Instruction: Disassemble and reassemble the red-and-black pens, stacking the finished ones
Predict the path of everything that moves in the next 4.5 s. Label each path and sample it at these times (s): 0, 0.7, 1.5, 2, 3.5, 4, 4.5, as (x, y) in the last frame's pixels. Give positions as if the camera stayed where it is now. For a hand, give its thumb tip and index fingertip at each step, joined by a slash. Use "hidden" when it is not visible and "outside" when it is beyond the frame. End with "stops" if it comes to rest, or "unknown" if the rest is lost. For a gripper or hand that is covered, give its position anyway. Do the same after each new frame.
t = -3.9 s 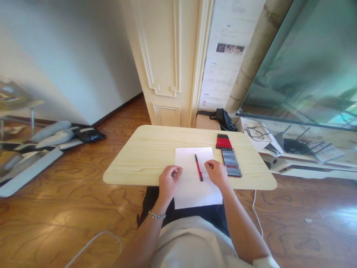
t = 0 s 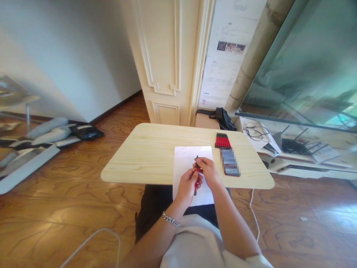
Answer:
black pen grip tip: hidden (201, 150) (192, 161) stops
thin ink refill: hidden (197, 166) (192, 169) (191, 166) (199, 159) stops
left hand: (199, 171)/(201, 172) (198, 174)/(199, 171) (194, 172)/(196, 170) (193, 174)/(195, 171) (197, 169)/(195, 165) (197, 171)/(196, 167) (196, 170)/(198, 170)
right hand: (198, 159)/(195, 161) (204, 147)/(201, 146) (194, 161)/(193, 164) (199, 158)/(200, 162) (199, 167)/(192, 170) (201, 164)/(198, 163) (204, 158)/(203, 158)

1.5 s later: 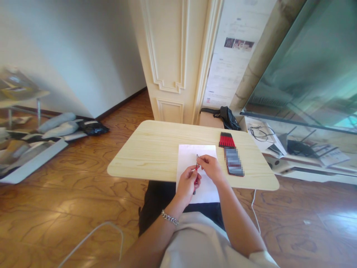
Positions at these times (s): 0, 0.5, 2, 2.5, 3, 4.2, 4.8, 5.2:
red-and-black pen barrel: (196, 181) (194, 182) (199, 178) (200, 182) (201, 180) (211, 158) stops
thin ink refill: (197, 167) (196, 164) (204, 157) stops
left hand: (198, 170)/(200, 168) (197, 172)/(199, 169) (201, 167)/(199, 163) (202, 169)/(200, 165) (201, 168)/(202, 168) (190, 171)/(192, 169) (185, 167)/(185, 165) (181, 168)/(181, 167)
right hand: (199, 159)/(197, 163) (203, 157)/(204, 160) (203, 165)/(196, 168) (205, 163)/(203, 162) (208, 156)/(207, 157) (210, 160)/(212, 161) (219, 163)/(217, 165) (211, 154)/(212, 157)

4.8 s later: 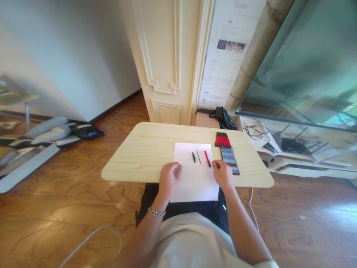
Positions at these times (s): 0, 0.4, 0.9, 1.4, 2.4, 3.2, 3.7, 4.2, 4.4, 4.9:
red-and-black pen barrel: (208, 159) (207, 158) (205, 156) (190, 171) (194, 172) stops
left hand: (181, 167)/(181, 165) (176, 169)/(177, 168) (186, 167)/(187, 162) (192, 168)/(194, 166) (198, 173)/(200, 169) stops
right hand: (215, 163)/(212, 164) (207, 154)/(208, 157) (206, 153)/(204, 155) (203, 159)/(200, 158) (202, 162)/(199, 160) (202, 164)/(199, 161) (199, 153)/(200, 154) (208, 149)/(207, 147) (205, 152)/(204, 151) (201, 163)/(199, 165)

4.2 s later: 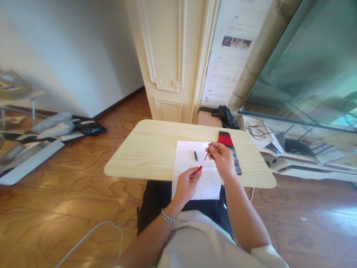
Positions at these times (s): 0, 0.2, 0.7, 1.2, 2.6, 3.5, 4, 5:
black pen grip tip: (196, 156) (196, 156) (196, 156) (196, 156) (196, 156) (196, 156) (196, 156) (202, 149)
thin ink refill: (208, 152) (204, 157) (202, 162) (200, 162) stops
right hand: (211, 148)/(210, 146) (208, 152)/(207, 150) (203, 162)/(201, 164) (200, 165)/(200, 165) (206, 150)/(203, 149) (203, 154)/(202, 153) (197, 154)/(196, 154) (205, 147)/(206, 143)

